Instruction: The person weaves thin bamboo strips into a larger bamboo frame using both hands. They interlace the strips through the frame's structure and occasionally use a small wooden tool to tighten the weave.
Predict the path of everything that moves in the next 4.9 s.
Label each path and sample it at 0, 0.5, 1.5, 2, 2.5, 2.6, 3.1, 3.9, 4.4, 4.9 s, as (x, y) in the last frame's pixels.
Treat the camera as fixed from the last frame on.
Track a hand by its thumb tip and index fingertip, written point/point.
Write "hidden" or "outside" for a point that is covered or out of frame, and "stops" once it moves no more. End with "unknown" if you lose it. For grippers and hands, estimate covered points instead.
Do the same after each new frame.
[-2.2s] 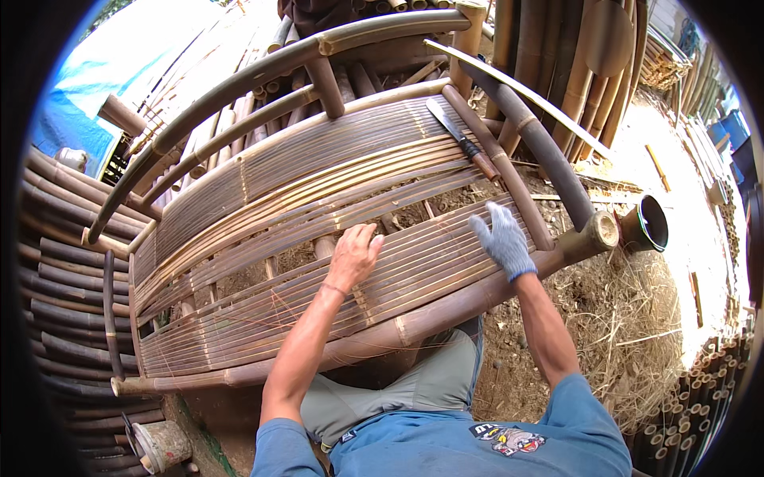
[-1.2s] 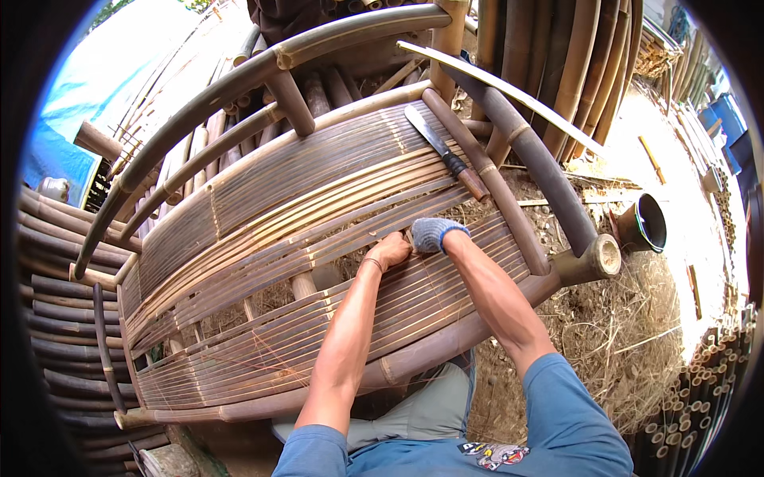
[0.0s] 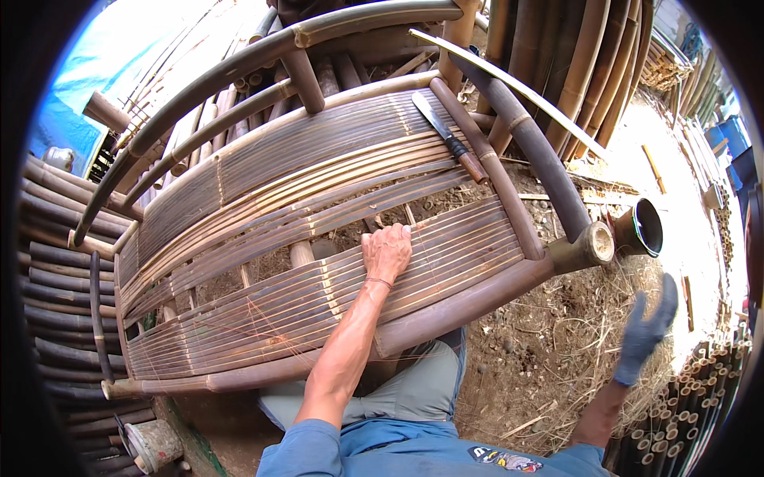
thin orange binding strip: (477, 265) (439, 244) (452, 260) (438, 255) (438, 255) (438, 255) hidden hidden hidden hidden
thin orange binding strip: (263, 322) (263, 322) (263, 322) (290, 345) (267, 370) (266, 374) (255, 411) (250, 270) (251, 348) (242, 309)
left hand: (404, 227)/(398, 236) (412, 225)/(407, 237) (412, 224)/(406, 231) (290, 329)/(293, 312) (309, 457)/(309, 448) (315, 462)/(313, 451) (210, 296)/(217, 292) (250, 279)/(253, 280) (277, 342)/(279, 326) (239, 354)/(234, 337)
right hand: (643, 294)/(660, 274) (441, 255)/(453, 257) (479, 291)/(481, 290) (544, 336)/(568, 325) (296, 346)/(307, 334) (281, 347)/(295, 338) (258, 357)/(258, 345) (263, 278)/(265, 268) (428, 476)/outside (251, 273)/(263, 282)

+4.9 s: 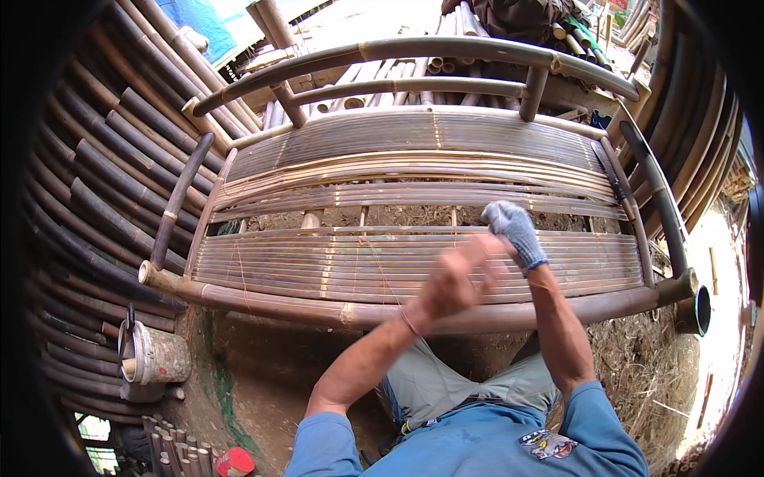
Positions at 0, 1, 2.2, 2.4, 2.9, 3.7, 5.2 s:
thin orange binding strip: (475, 236) (472, 261) (466, 258) stops
thin orange binding strip: (380, 268) (380, 268) (426, 315) (375, 245) (384, 246) (370, 263) (360, 233)
left hand: (495, 269)/(498, 249) (447, 232)/(440, 240) (462, 387)/(456, 380) (386, 290)/(380, 284) (362, 235)/(358, 238) (359, 246)/(359, 242) (356, 231)/(357, 236)
right hand: (488, 210)/(487, 225) (491, 288)/(498, 293) (364, 245)/(364, 255) (380, 207)/(376, 216) (398, 249)/(414, 259) (366, 289)/(371, 290) (361, 234)/(364, 226)

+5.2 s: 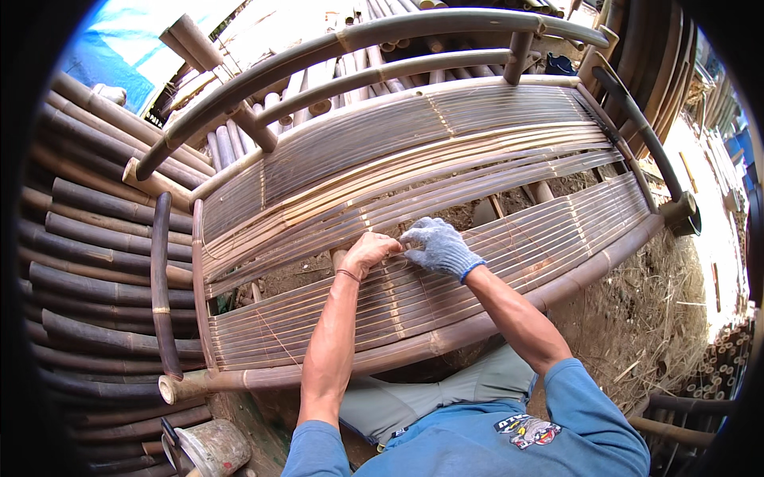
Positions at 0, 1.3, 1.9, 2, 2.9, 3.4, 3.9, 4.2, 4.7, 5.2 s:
thin orange binding strip: (402, 248) (423, 255) (440, 241) (440, 275) (433, 280) (433, 280) (433, 280) hidden hidden hidden
thin orange binding strip: (277, 337) (277, 337) (277, 337) (277, 337) (277, 337) (284, 341) (288, 365) (273, 276) (269, 288) (251, 286)
left hand: (398, 248)/(398, 252) (407, 250)/(403, 254) (412, 250)/(412, 255) (412, 249)/(412, 254) (387, 258)/(377, 247) (313, 359)/(310, 361) (261, 350)/(259, 342) (220, 298)/(219, 287) (253, 294)/(257, 300) (252, 295)/(256, 295)
right hand: (407, 249)/(405, 239) (428, 265)/(442, 257) (468, 231)/(485, 240) (461, 285)/(481, 291) (475, 313)/(473, 313) (610, 255)/(626, 239) (424, 366)/(401, 369) (433, 241)/(432, 245) (293, 279)/(300, 278) (274, 284)/(279, 273)

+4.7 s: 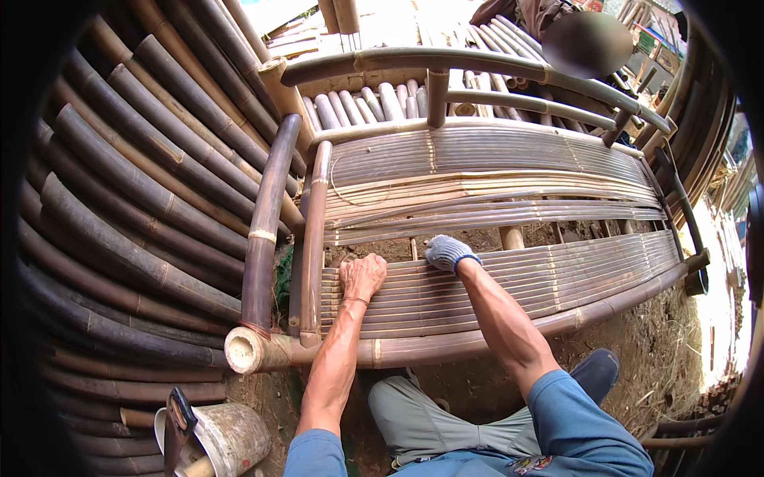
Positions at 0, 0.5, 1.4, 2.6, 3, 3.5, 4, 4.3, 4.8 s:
thin orange binding strip: (408, 255) (405, 242) (502, 320) (440, 283) (484, 291) (509, 336) (503, 362) (504, 370) (500, 368)
left hand: (383, 259)/(377, 268) (397, 256)/(397, 257) (552, 345)/(541, 342) (399, 260)/(394, 268) (413, 273)/(411, 267) (494, 343)/(494, 340) (470, 356)/(469, 352) (471, 360)/(470, 351) (428, 354)/(435, 354)
right hand: (431, 253)/(432, 256) (425, 250)/(429, 241) (663, 278)/(656, 274) (461, 321)/(474, 321) (529, 282)/(522, 302) (492, 367)/(494, 368) (490, 388)/(496, 389) (488, 394)/(495, 397) (525, 377)/(517, 374)

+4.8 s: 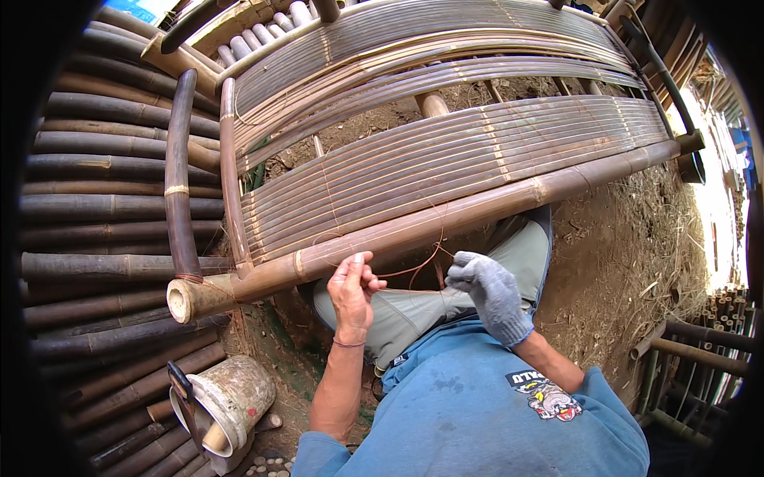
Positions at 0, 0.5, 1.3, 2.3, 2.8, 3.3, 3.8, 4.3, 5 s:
thin orange binding strip: (424, 262) (408, 274) (399, 288) (388, 287) (417, 267) (438, 272) (381, 245) (427, 268) (416, 263)
left hand: (354, 256)/(366, 255) (247, 262)/(255, 254) (201, 275)/(209, 271) (354, 285)/(370, 287) (123, 384)/(126, 375) (250, 373)/(237, 370) (391, 272)/(408, 281) (434, 321)/(439, 327) (405, 271)/(421, 252)
right hand: (474, 270)/(464, 267) (542, 266)/(531, 276) (560, 296)/(555, 304) (431, 295)/(418, 245) (531, 215)/(526, 222) (478, 258)/(477, 256) (474, 242)/(481, 208) (435, 287)/(426, 292) (437, 300)/(432, 289)

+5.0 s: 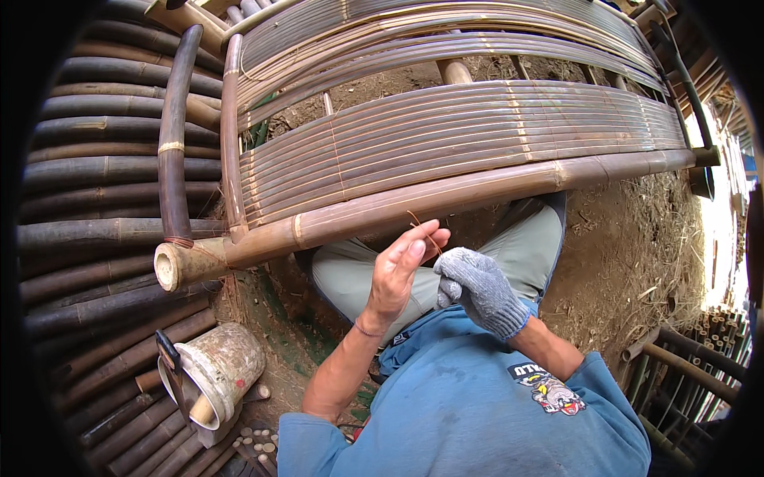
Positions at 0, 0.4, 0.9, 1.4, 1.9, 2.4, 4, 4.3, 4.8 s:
thin orange binding strip: (427, 236) (434, 239) (427, 243) (416, 235) (422, 233) (426, 238) (338, 114) (346, 107) (356, 96)
left hand: (416, 245)/(433, 225) (427, 241)/(440, 230) (415, 237)/(428, 229) (405, 233)/(419, 224) (414, 236)/(428, 227) (417, 237)/(430, 230) (339, 104)/(347, 103) (333, 107)/(344, 106) (353, 101)/(359, 107)
right hand: (447, 279)/(442, 266) (446, 297)/(439, 278) (449, 302)/(439, 284) (445, 296)/(441, 279) (438, 269)/(438, 273) (442, 274)/(442, 279) (382, 101)/(369, 61) (356, 104)/(354, 104) (361, 97)/(350, 77)

